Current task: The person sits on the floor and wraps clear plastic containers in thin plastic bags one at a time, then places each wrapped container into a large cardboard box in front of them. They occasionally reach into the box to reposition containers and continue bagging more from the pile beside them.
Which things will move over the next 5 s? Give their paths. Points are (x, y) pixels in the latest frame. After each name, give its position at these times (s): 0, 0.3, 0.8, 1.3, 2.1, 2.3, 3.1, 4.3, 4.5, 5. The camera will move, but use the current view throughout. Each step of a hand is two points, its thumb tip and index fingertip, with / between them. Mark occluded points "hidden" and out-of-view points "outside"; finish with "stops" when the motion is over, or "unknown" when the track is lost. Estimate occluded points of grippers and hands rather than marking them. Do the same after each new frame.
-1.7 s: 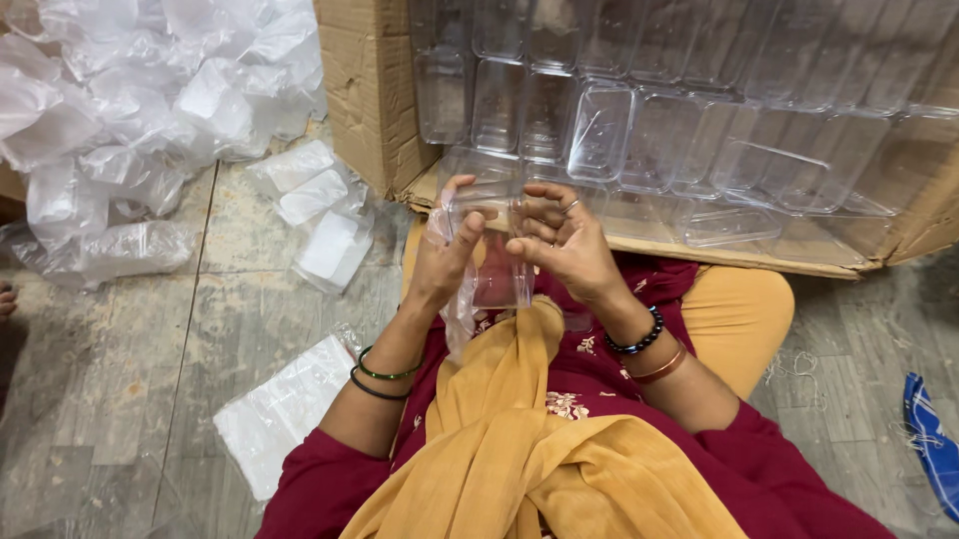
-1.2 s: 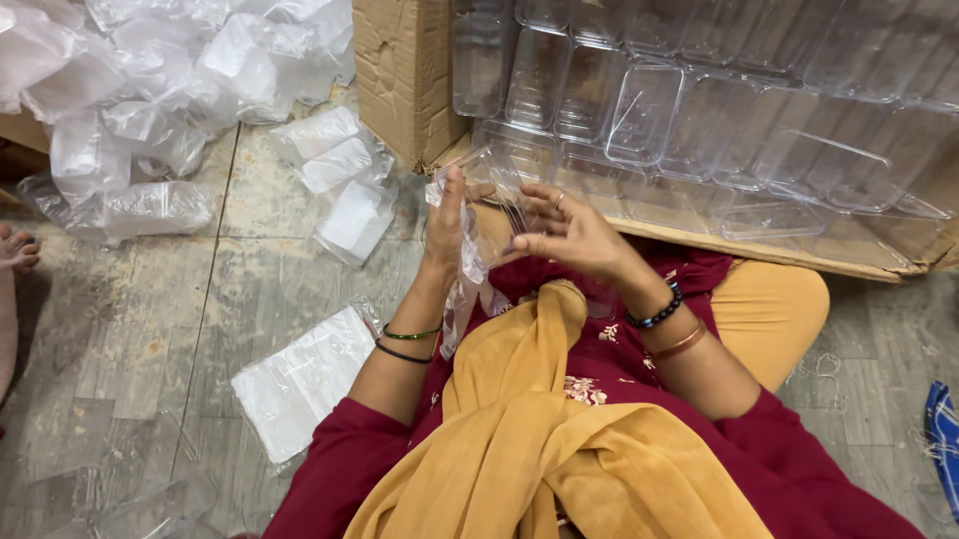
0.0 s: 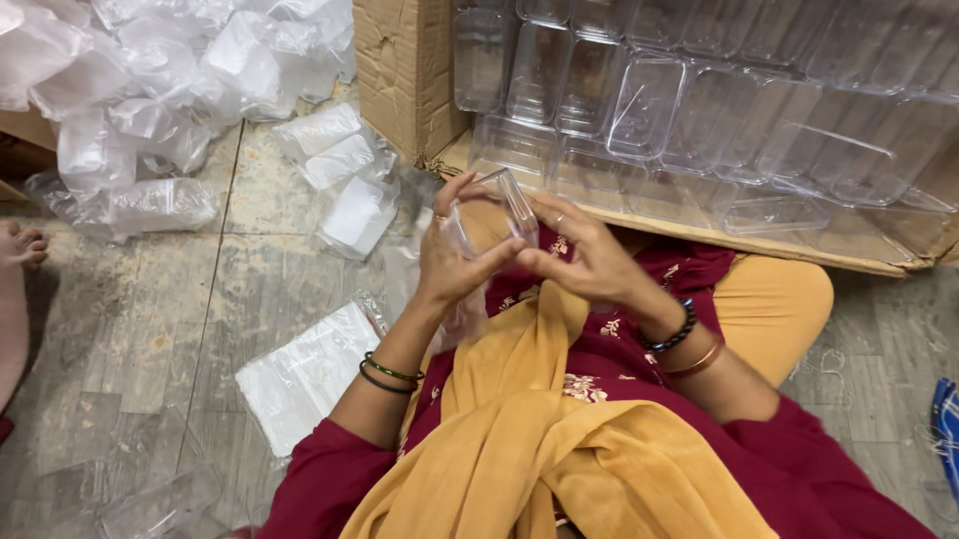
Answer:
clear plastic container: (493, 217) (494, 252) (498, 304) (498, 314) (500, 276) (497, 273) (493, 272) (576, 87) stops
thin plastic bag: (447, 299) (452, 312) (444, 349) (428, 350) (434, 318) (400, 314) (397, 311) (515, 239) (523, 242) (537, 244)
left hand: (522, 246)/(471, 176) (505, 248)/(477, 196) (512, 289)/(494, 244) (511, 306)/(502, 261) (503, 300)/(466, 226) (515, 324)/(457, 225) (512, 317)/(455, 227) (515, 161)/(518, 149) (526, 173)/(528, 174) (531, 177)/(535, 200)
right hand: (524, 259)/(524, 205) (525, 260)/(519, 209) (528, 305)/(517, 247) (521, 319)/(512, 263) (498, 262)/(494, 221) (488, 259)/(487, 223) (479, 251)/(478, 229) (554, 165)/(551, 161) (564, 175)/(559, 169) (573, 172)/(570, 177)

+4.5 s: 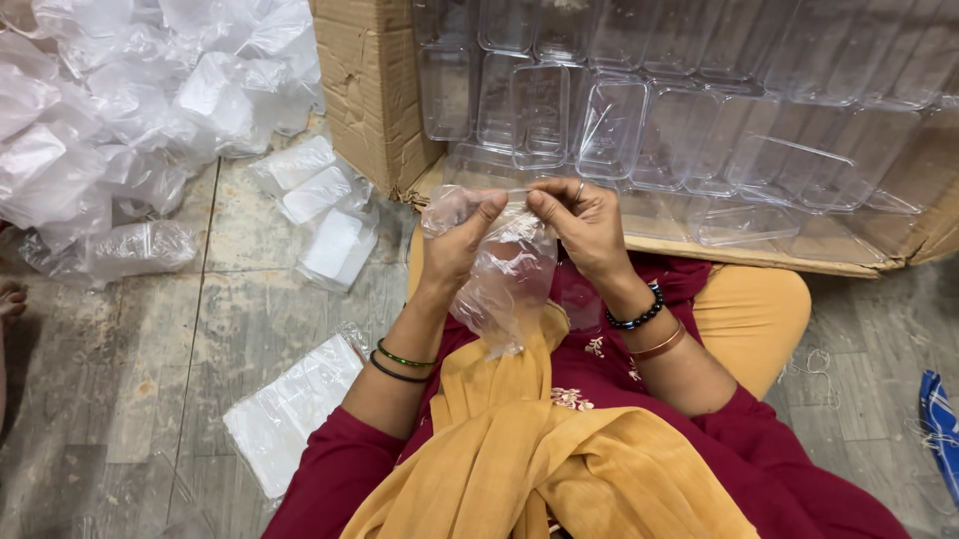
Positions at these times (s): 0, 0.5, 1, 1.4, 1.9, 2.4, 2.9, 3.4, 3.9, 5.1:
clear plastic container: (539, 115) (539, 115) (528, 128) (452, 283) (492, 328) (336, 215) (331, 204) stops
thin plastic bag: (501, 269) (515, 270) (524, 145) (449, 296) (498, 327) (337, 223) (331, 210) stops
thin plastic bag: hidden hidden hidden hidden (409, 396) (344, 317) (422, 276) (472, 240) (490, 247) (545, 261)
left hand: (499, 201)/(502, 200) (505, 203)/(512, 225) (503, 52)/(517, 56) (427, 206)/(435, 211) (445, 307)/(460, 311) (314, 223)/(325, 235) (359, 186)/(401, 160) (495, 211)/(501, 211) (515, 214)/(519, 216) (561, 239)/(557, 251)
right hand: (537, 200)/(533, 193) (546, 197)/(543, 202) (568, 49)/(574, 62) (496, 207)/(489, 234) (442, 266)/(448, 270) (453, 262)/(457, 256) (440, 271)/(442, 260) (561, 191)/(551, 191) (541, 221)/(535, 222) (602, 227)/(593, 234)

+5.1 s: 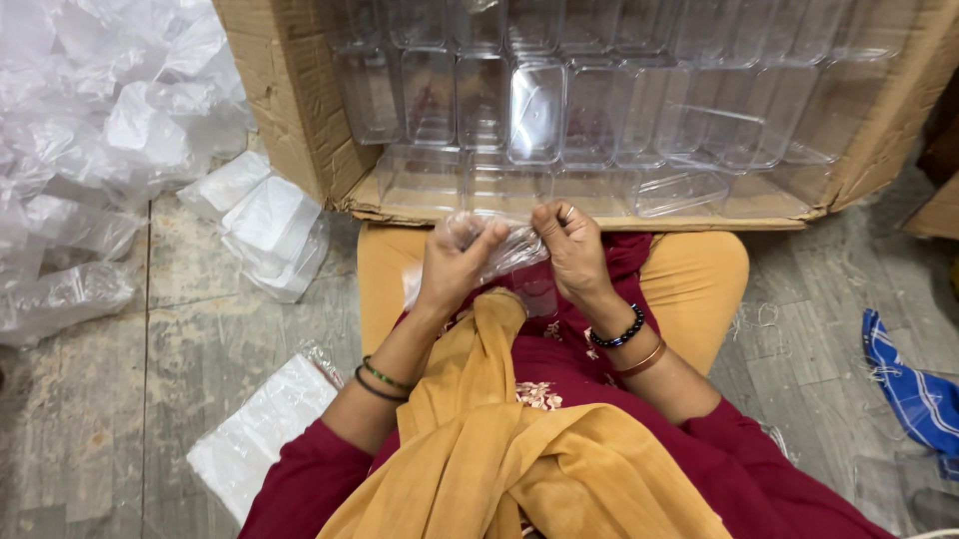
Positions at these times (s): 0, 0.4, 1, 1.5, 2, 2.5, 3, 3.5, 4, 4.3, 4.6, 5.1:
thin plastic bag: (491, 252) (507, 258) (539, 244) (577, 182) outside outside (377, 273) (368, 323) (221, 189) (230, 183) stops
clear plastic container: hidden hidden hidden hidden outside outside (388, 258) (368, 316) (223, 187) (234, 179) stops
left hand: (502, 228)/(502, 240) (512, 227)/(517, 226) (531, 199)/(532, 222) (563, 91)/(583, 99) outside outside (384, 258)/(406, 235) (345, 277)/(365, 268) (191, 180)/(216, 217) (195, 195)/(213, 216) (241, 283)/(223, 292) (420, 190)/(403, 173)
right hand: (543, 211)/(537, 219) (541, 219)/(538, 213) (580, 186)/(573, 188) (666, 131)/(659, 117) outside outside (433, 205)/(438, 212) (394, 243)/(411, 243) (482, 245)/(486, 241) (526, 178)/(535, 171) (634, 76)/outside (645, 70)/outside

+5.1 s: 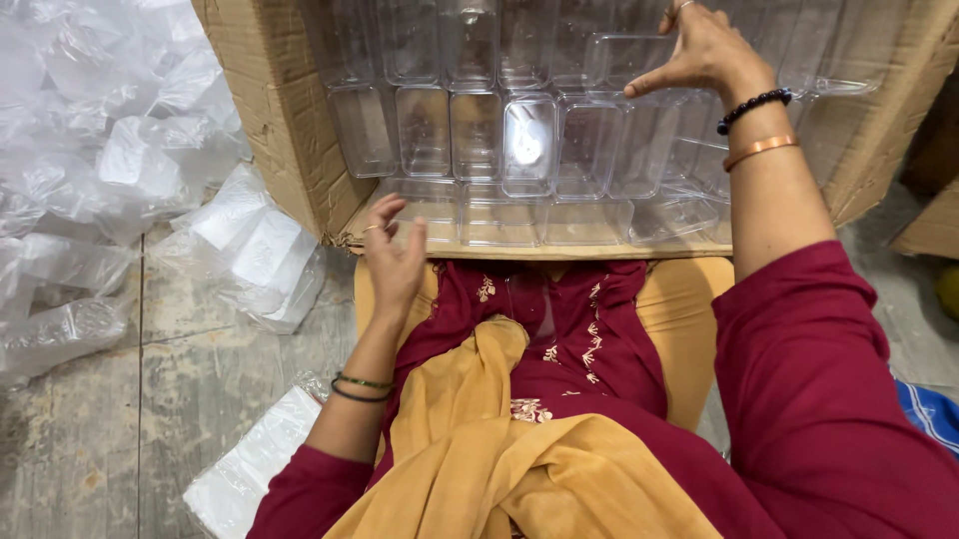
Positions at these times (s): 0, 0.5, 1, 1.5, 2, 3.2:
clear plastic container: (634, 63) (653, 43) (414, 140) stops
clear plastic container: (701, 168) (701, 168) (701, 168) (709, 165) (580, 322) (477, 297)
left hand: (416, 221)/(399, 205) (429, 224)/(410, 206) (426, 121)/(368, 94) (411, 142)/(361, 125) (534, 265)/(554, 248) (407, 255)/(424, 207)
right hand: (635, 99)/(672, 29) (641, 62)/(697, 7) (628, 162)/(649, 126) (719, 100)/(710, 99) (585, 251)/(578, 236) (511, 281)/(520, 236)

